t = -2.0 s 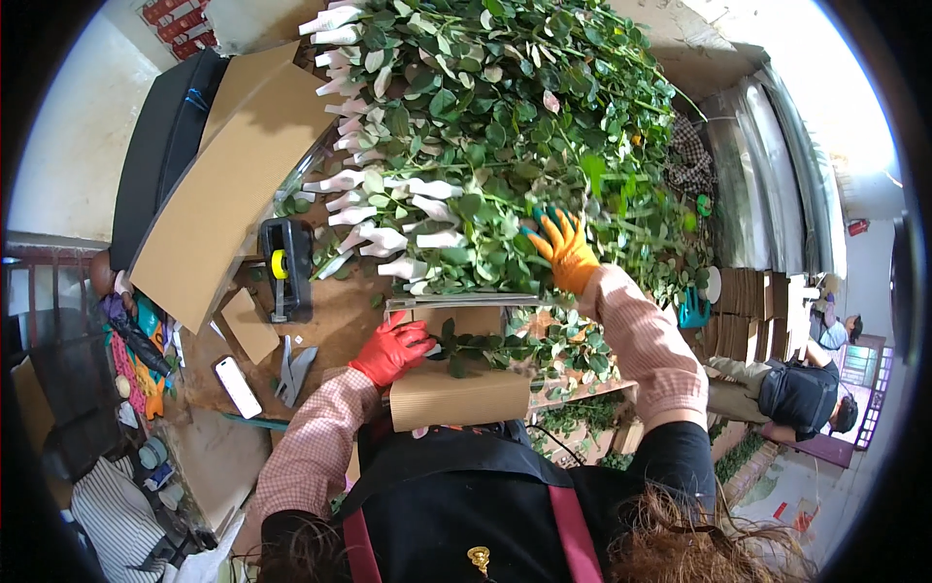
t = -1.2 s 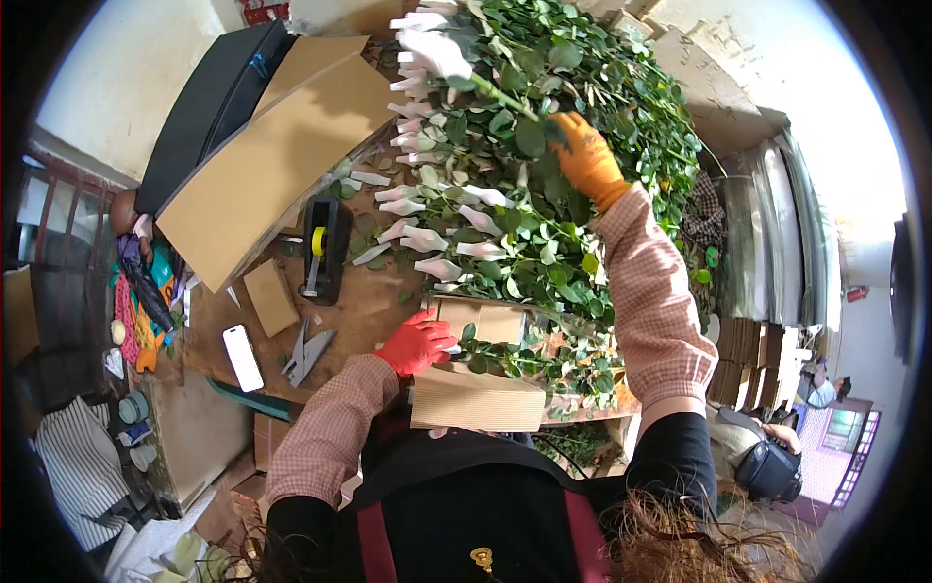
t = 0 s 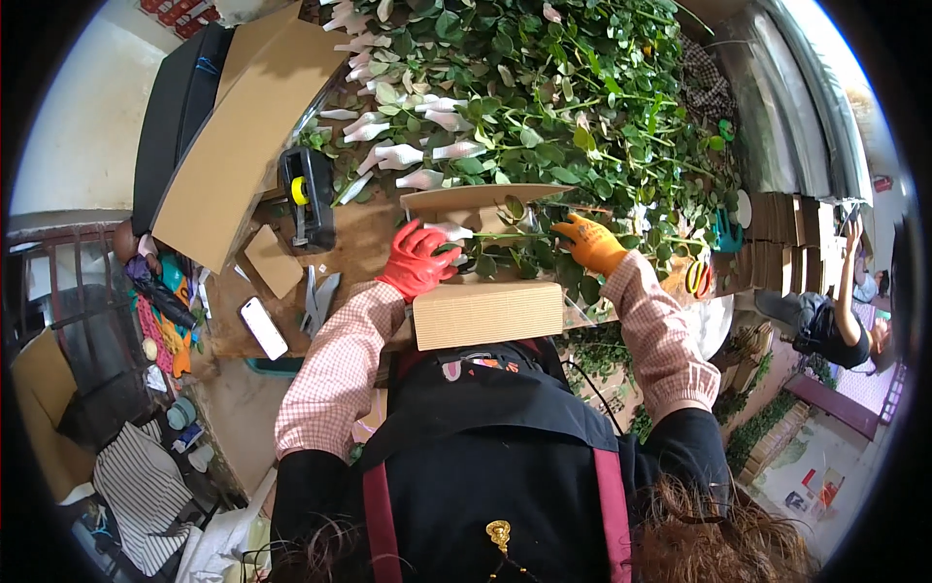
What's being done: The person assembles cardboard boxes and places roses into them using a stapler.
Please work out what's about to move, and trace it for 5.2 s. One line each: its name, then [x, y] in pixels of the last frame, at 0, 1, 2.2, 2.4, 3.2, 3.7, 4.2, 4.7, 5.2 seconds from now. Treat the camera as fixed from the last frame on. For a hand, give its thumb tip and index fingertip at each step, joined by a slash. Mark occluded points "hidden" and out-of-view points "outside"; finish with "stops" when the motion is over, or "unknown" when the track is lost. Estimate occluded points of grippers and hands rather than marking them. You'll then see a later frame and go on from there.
long-stemmed rose: hidden hidden [474, 84] [529, 194] [543, 213] [549, 228] hidden hidden hidden
long-stemmed rose: hidden hidden hidden hidden hidden hidden outside [533, 234] [558, 262]
right hand: [564, 244]/[554, 227] [614, 134]/[621, 113] [400, 168]/[371, 151] [491, 236]/[462, 215] [558, 224]/[550, 212] [509, 6]/outside outside [569, 241]/[547, 218] [561, 276]/[554, 258]

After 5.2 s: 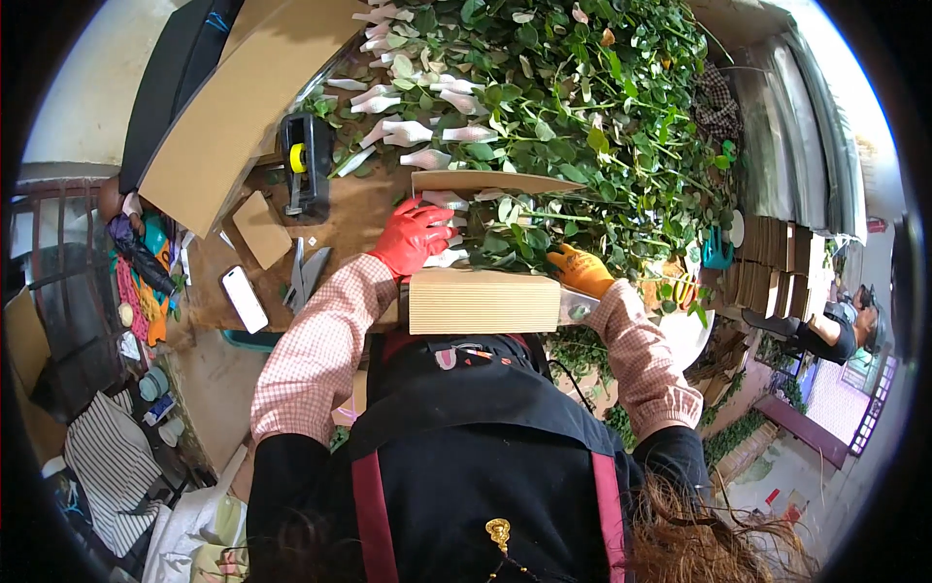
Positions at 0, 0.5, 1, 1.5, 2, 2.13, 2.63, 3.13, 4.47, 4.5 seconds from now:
long-stemmed rose: hidden hidden hidden hidden hidden hidden outside [518, 226] hidden hidden
left hand: [444, 244]/[452, 235] [444, 254]/[455, 239] [440, 250]/[449, 236] [438, 248]/[444, 239] [437, 255]/[448, 240] [436, 261]/[442, 250] [449, 256]/[449, 250] [452, 253]/[452, 247] [428, 266]/[414, 258] [430, 265]/[415, 259]
right hand: [554, 274]/[548, 255] [491, 227]/[482, 200] [476, 223]/[458, 203] [571, 281]/[578, 226] [613, 126]/[622, 103] [555, 11]/outside outside [563, 242]/[536, 214] [494, 260]/[481, 245] [493, 261]/[482, 246]

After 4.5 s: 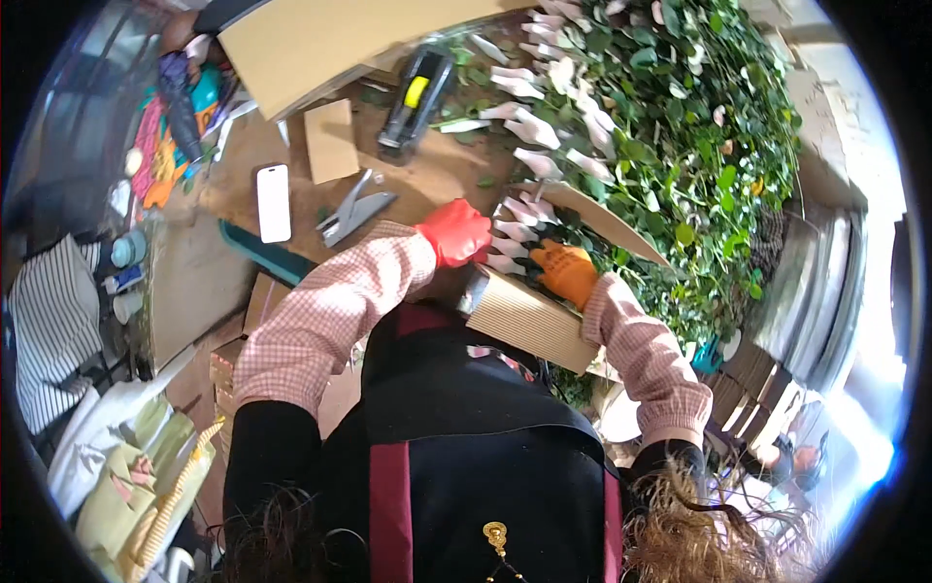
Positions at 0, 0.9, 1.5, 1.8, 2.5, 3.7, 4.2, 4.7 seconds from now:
white foam net sleeve: [504, 264] [498, 167] stops
white foam net sleeve: [508, 246] [504, 243] [470, 222] stops
white foam net sleeve: [515, 230] [515, 230] [472, 179] stops
white foam net sleeve: [521, 211] [521, 211] [521, 211] [527, 217] [478, 151] stops
white foam net sleeve: [537, 206] [537, 206] [537, 206] [537, 206] [538, 213] [449, 170] stops
left hand: [485, 257]/[473, 245] [472, 235]/[466, 232] [451, 203]/[448, 197] [510, 210]/[499, 205] [535, 208]/[527, 208] [465, 264]/[489, 267] [485, 274]/[513, 271] [484, 255]/[510, 252]
right hand: [539, 281]/[535, 263] [526, 284]/[521, 258] [523, 280]/[521, 257] [552, 251]/[555, 240] [553, 255]/[553, 238] [515, 287]/[512, 267] [526, 271]/[528, 260] [526, 273]/[525, 263]

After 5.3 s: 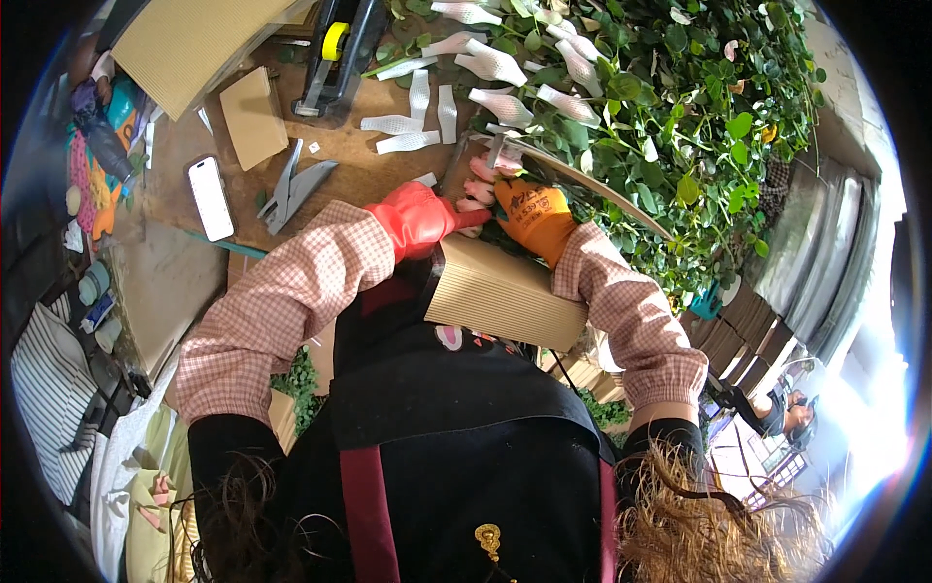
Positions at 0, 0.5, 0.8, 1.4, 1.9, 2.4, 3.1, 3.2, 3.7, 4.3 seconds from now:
corrugated sheet with plastic film: [189, 39] [189, 39] [189, 39] [189, 39] [189, 39] [189, 39] outside [172, 10] outside outside
left hand: [457, 226]/[489, 210] [475, 205]/[476, 202] [460, 210]/[472, 194] [469, 206]/[489, 192] [479, 198]/[492, 188] [485, 210]/[502, 182] [482, 201]/[492, 186] [469, 196]/[484, 188] [490, 156]/[496, 157] [527, 134]/[533, 138]
right hand: [494, 213]/[496, 194] [514, 201]/[521, 182] [512, 199]/[511, 174] [528, 166]/[528, 149] [513, 167]/[514, 147] [376, 205]/[369, 167] [227, 65]/[237, 56] [200, 79]/[209, 62] unknown

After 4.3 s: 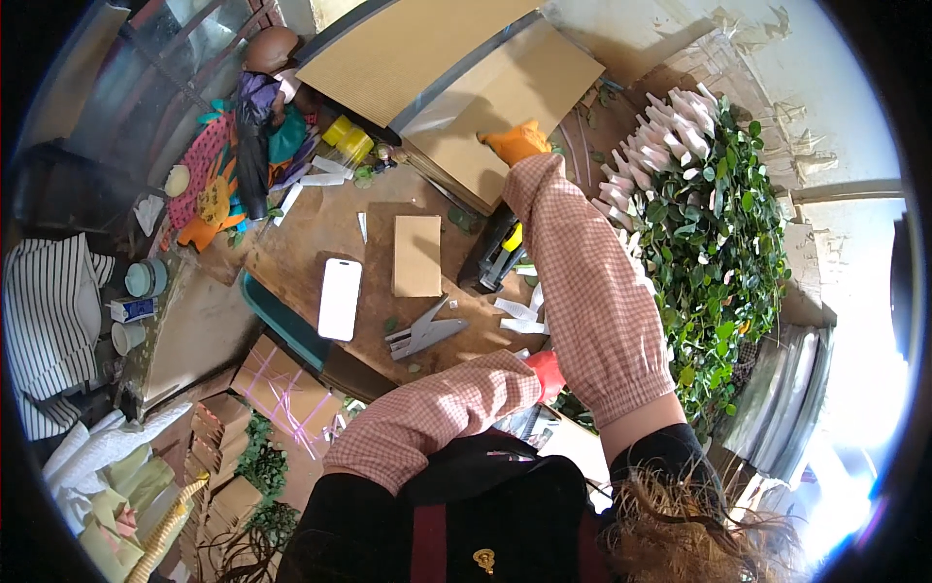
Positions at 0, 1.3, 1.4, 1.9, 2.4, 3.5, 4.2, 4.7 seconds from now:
long corrugated cardboard sheet: [502, 109] [695, 327] [676, 323] [675, 362] [653, 379] [649, 326] [643, 335] [642, 339]
small cardboard piece: [418, 255] [418, 255] [418, 255] [418, 255] [418, 255] [422, 247] [573, 385] [573, 380]
left hand: [593, 335]/[599, 340] [548, 383]/[578, 372] [548, 381]/[568, 363] [546, 363]/[560, 360] [554, 392]/[580, 373] [556, 382]/[578, 355] [565, 384]/[590, 359] [543, 369]/[566, 357]
right hand: [475, 133]/[530, 122] [639, 415]/[642, 403] [629, 408]/[631, 397] [606, 388]/[619, 369] [602, 398]/[614, 377] [414, 257]/[456, 206] [592, 378]/[582, 383] [579, 369]/[587, 360]

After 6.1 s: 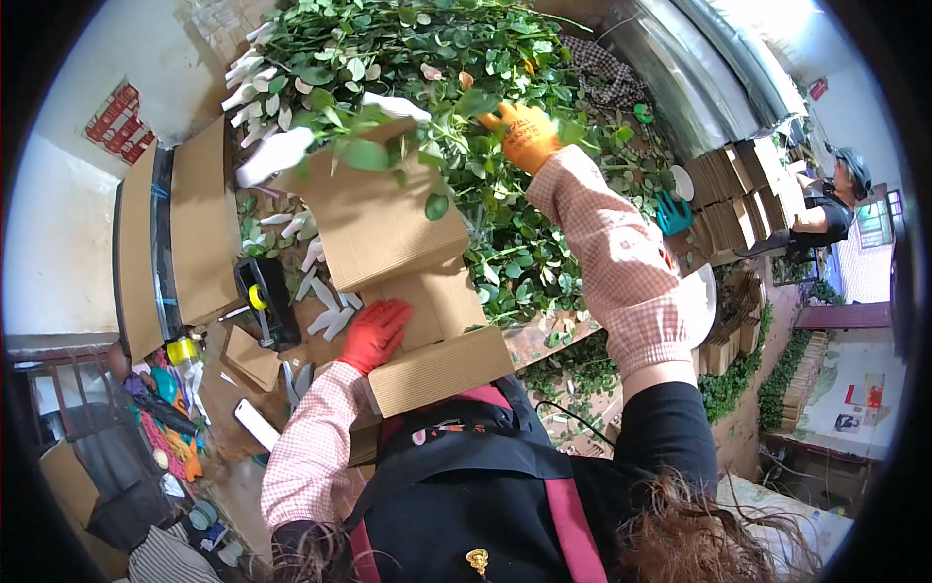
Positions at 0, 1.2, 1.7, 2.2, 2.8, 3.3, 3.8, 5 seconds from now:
long-stemmed rose: [444, 124] [505, 182] [509, 287] [516, 291] hidden hidden hidden hidden
long-stemmed rose: hidden hidden [475, 143] [494, 145] [497, 275] [511, 290] hidden hidden
long-stemmed rose: hidden hidden hidden hidden hidden hidden [518, 171] [496, 280]
left hand: [401, 333]/[409, 308] [414, 330]/[405, 289] [413, 329]/[405, 298] [410, 332]/[415, 313] [404, 320]/[406, 300] [405, 333]/[407, 316] stops
right hand: [509, 135]/[486, 118] [621, 215]/[603, 193] [591, 275]/[576, 264] [502, 165]/[502, 159] [537, 277]/[521, 259] [597, 250]/[603, 235] [481, 176]/[463, 165] [508, 286]/[484, 277]

